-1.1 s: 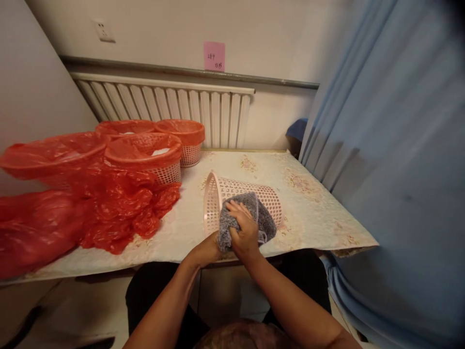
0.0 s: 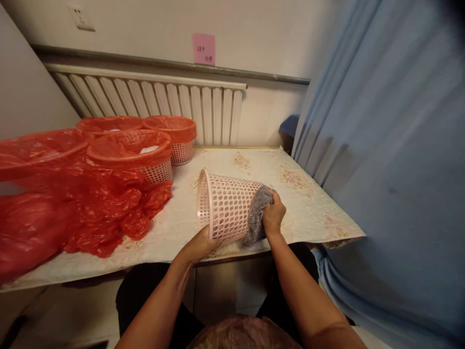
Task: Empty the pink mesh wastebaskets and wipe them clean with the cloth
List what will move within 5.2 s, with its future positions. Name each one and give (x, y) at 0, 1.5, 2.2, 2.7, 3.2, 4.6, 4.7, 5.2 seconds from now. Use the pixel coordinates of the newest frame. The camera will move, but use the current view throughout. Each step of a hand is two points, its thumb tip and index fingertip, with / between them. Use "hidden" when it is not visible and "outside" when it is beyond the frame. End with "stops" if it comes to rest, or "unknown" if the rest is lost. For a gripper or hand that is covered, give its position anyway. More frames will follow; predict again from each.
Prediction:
grey cloth: (258, 213) (259, 215) (235, 214) (238, 217) (244, 217) (233, 218) (235, 217) (251, 212)
left hand: (232, 238)/(236, 221) (233, 243)/(236, 225) (225, 248)/(233, 237) (238, 242)/(235, 220) (237, 243)/(237, 223) (234, 233)/(235, 215) (235, 235)/(237, 220) (231, 241)/(236, 225)
right hand: (269, 200)/(267, 189) (269, 201)/(266, 188) (226, 212)/(216, 202) (227, 207)/(221, 194) (245, 202)/(238, 191) (222, 221)/(220, 195) (226, 217)/(222, 198) (260, 192)/(257, 184)

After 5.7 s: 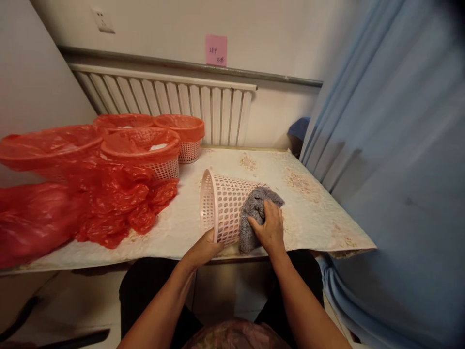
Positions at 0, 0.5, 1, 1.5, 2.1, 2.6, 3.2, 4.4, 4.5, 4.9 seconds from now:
grey cloth: (256, 215) (225, 214) (231, 214) (272, 208) (226, 211) (230, 214) (258, 219) (260, 207) (267, 209) (244, 228)
left hand: (236, 243)/(239, 226) (227, 250)/(236, 237) (236, 251)/(241, 232) (232, 242)/(237, 217) (226, 253)/(238, 244) (237, 236)/(239, 219) (236, 239)/(243, 222) (240, 247)/(243, 224) (239, 247)/(244, 227) (238, 249)/(245, 232)
right hand: (252, 215)/(262, 201) (229, 220)/(228, 204) (233, 202)/(230, 190) (278, 199)/(278, 190) (232, 210)/(228, 196) (235, 209)/(231, 196) (265, 215)/(268, 207) (262, 198)/(262, 190) (270, 200)/(272, 192) (249, 224)/(252, 214)

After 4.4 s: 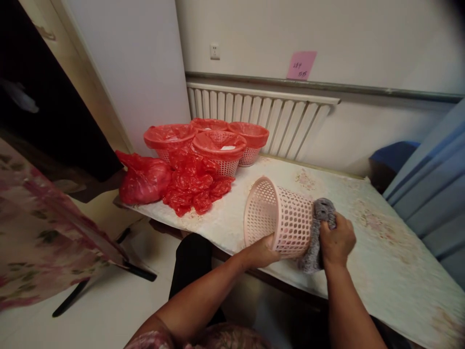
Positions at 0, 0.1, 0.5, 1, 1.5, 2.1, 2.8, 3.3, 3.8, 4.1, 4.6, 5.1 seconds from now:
pink mesh wastebasket: (284, 218) (286, 219) (291, 218) (291, 221) (288, 218) (293, 221) (290, 221) (293, 220) (289, 222) (292, 222) (291, 219) (290, 216)
grey cloth: (320, 230) (329, 235) (298, 244) (287, 232) (326, 237) (287, 228) (329, 233) (300, 245) (286, 226) (288, 233) (334, 246) (283, 225)
left hand: (294, 262)/(300, 240) (291, 261)/(300, 243) (290, 262)/(299, 249) (280, 266)/(288, 244) (282, 256)/(294, 233) (282, 272)/(294, 263) (291, 257)/(299, 232) (287, 255)/(297, 232) (281, 272)/(292, 263) (291, 256)/(295, 231) (285, 255)/(292, 229) (274, 259)/(287, 247)
right hand: (326, 220)/(328, 212) (336, 227)/(340, 219) (305, 242)/(312, 234) (292, 222)/(294, 213) (337, 230)/(341, 221) (293, 220)/(293, 206) (339, 220)/(340, 211) (309, 248)/(312, 238) (294, 220)/(291, 206) (295, 230)/(293, 215) (348, 240)/(351, 232) (290, 228)/(290, 215)

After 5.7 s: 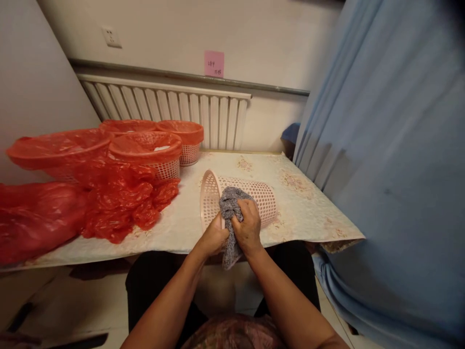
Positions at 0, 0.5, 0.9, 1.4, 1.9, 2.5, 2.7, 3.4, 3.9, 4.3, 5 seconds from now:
grey cloth: (232, 218) (270, 216) (233, 221) (228, 215) (265, 209) (227, 215) (227, 211) (264, 209) (232, 220) (227, 211) (266, 211)
left hand: (233, 230)/(235, 207) (233, 236)/(240, 216) (233, 238)/(238, 222) (231, 239)/(234, 221) (229, 235)/(233, 213) (229, 239)/(238, 225) (229, 248)/(238, 241) (230, 235)/(237, 215) (229, 234)/(237, 218) (229, 249)/(237, 240) (231, 232)/(238, 211)
right hand: (236, 214)/(233, 200) (277, 209)/(277, 203) (236, 223)/(235, 211) (232, 211)/(229, 199) (271, 198)/(272, 192) (232, 214)/(229, 203) (232, 207)/(227, 195) (271, 198)/(271, 193) (237, 218)/(236, 209) (232, 205)/(228, 194) (273, 203)/(275, 197)

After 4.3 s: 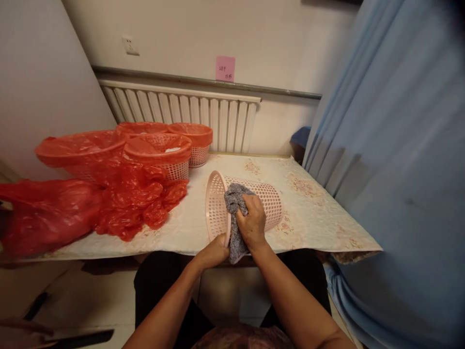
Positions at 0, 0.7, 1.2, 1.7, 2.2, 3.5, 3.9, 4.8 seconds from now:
grey cloth: (237, 214) (276, 216) (239, 217) (237, 222) (276, 218) (268, 214) (256, 228) (250, 218)
left hand: (238, 253)/(246, 244) (241, 235)/(248, 215) (241, 243)/(248, 225) (241, 238)/(245, 220) (241, 235)/(247, 216) (243, 237)/(248, 216) (242, 236)/(248, 216) (238, 234)/(243, 218)
right hand: (242, 207)/(238, 197) (284, 208)/(285, 202) (246, 215)/(243, 205) (242, 216)/(238, 207) (282, 210)/(285, 204) (275, 204)/(276, 196) (264, 225)/(266, 216) (256, 209)/(254, 200)

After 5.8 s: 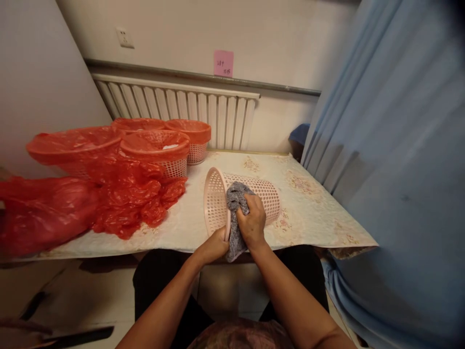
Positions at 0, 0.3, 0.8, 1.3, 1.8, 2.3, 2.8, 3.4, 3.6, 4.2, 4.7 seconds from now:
grey cloth: (237, 213) (243, 214) (256, 221) (237, 216) (270, 213) (239, 222) (236, 217) (256, 220) (237, 221) (243, 216) (256, 222)
left hand: (237, 245)/(244, 235) (238, 231)/(244, 212) (239, 230)/(245, 213) (237, 243)/(243, 229) (237, 235)/(245, 217) (238, 237)/(245, 221) (236, 229)/(240, 208) (235, 228)/(241, 207) unknown
right hand: (241, 205)/(240, 196) (250, 207)/(248, 197) (263, 217)/(266, 209) (241, 211)/(239, 200) (277, 204)/(279, 197) (244, 220)/(243, 209) (241, 212)/(239, 201) (263, 215)/(264, 208) (242, 218)/(240, 207) (250, 209)/(249, 199) (264, 218)/(266, 211)

